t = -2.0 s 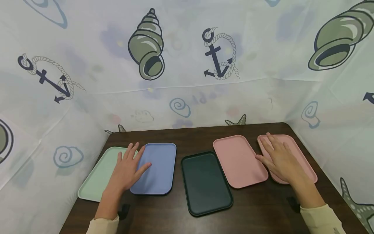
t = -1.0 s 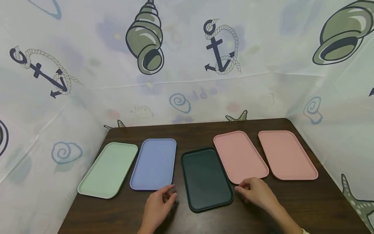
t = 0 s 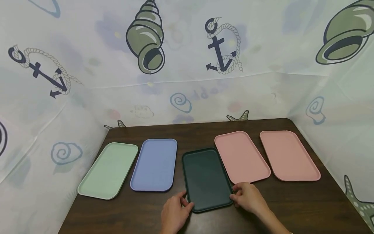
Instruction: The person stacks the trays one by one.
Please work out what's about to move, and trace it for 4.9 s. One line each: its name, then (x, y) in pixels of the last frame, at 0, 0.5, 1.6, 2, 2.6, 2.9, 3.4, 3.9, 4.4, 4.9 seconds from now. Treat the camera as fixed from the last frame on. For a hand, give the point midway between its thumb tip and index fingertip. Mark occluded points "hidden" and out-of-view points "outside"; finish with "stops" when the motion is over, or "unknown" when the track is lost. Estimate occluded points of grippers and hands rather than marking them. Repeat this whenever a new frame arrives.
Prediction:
dark green tray: (207, 179) (201, 174) (195, 161) stops
left hand: (185, 197) (176, 188) (171, 176) (171, 177) (172, 181) (174, 181) (219, 192) (229, 189) (229, 182) (223, 177)
right hand: (226, 194) (217, 190) (209, 177) (209, 178) (211, 178) (230, 174) (263, 167) (263, 167) (263, 171) (263, 176)

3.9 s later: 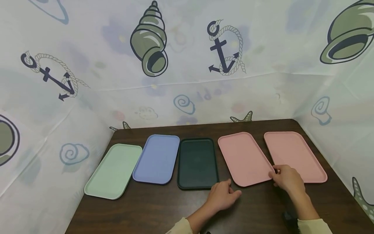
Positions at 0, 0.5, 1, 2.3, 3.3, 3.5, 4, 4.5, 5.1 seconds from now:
pink tray: (245, 159) (246, 160) (246, 162) (206, 155) (197, 161) stops
left hand: (233, 191) (232, 185) (226, 179) (183, 175) (174, 180) (174, 179) (174, 179) (175, 182) (175, 182)
right hand: (268, 170) (267, 173) (267, 179) (223, 172) (212, 176) (212, 176) (212, 176) (212, 179) (211, 181)

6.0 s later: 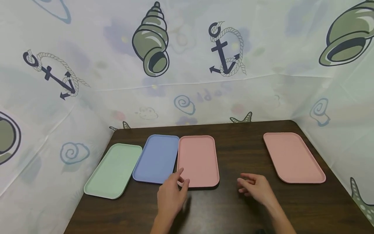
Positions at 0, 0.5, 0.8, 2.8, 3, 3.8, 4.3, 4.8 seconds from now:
pink tray: (294, 157) (294, 157) (294, 157) (293, 157) (293, 158) (292, 155) (291, 152) (290, 147)
left hand: (181, 174) (222, 175) (243, 176) (273, 172) (273, 172) (270, 168) (266, 163) (265, 160)
right hand: (235, 176) (283, 169) (303, 166) (317, 177) (316, 177) (316, 174) (315, 169) (314, 166)

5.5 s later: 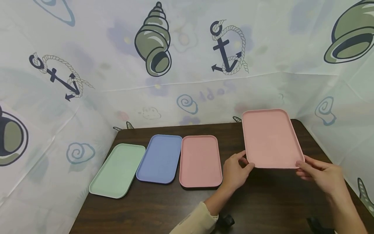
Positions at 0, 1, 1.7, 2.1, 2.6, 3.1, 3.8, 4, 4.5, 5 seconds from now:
pink tray: (272, 139) (227, 143) (206, 148) (203, 152) (202, 156) (201, 157) (200, 160) (199, 161) (200, 160) (202, 158)
left hand: (245, 157) (204, 164) (182, 168) (179, 170) (178, 172) (178, 173) (176, 176) (176, 177) (176, 177) (163, 173)
right hand: (293, 158) (246, 159) (221, 165) (217, 169) (216, 172) (215, 173) (214, 176) (213, 177) (214, 173) (203, 168)

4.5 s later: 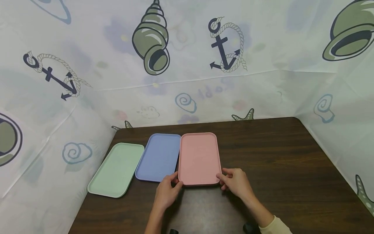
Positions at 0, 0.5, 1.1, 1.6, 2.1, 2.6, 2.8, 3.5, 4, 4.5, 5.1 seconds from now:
pink tray: (200, 159) (205, 152) stops
blue tray: (158, 157) (158, 157) (158, 157) (158, 157) (160, 157) (159, 157) (160, 157) (157, 160) (155, 159) (150, 153) (151, 146)
left hand: (175, 176) (162, 172) (133, 174) (134, 176) (133, 175) (133, 176) (133, 177) (131, 178) (129, 177) (126, 176) (127, 172)
right hand: (214, 171) (202, 167) (173, 176) (167, 179) (166, 178) (165, 178) (165, 178) (162, 178) (165, 171) (167, 165) (170, 157)

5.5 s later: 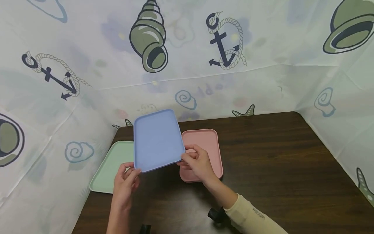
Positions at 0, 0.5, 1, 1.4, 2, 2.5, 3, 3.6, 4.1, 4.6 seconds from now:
blue tray: (158, 140) (172, 136) (183, 138) (191, 140) (198, 145) (199, 148) (199, 151) stops
left hand: (134, 167) (147, 163) (158, 162) (166, 162) (173, 166) (175, 168) (175, 170) stops
right hand: (177, 152) (191, 151) (202, 154) (209, 158) (214, 165) (214, 167) stops

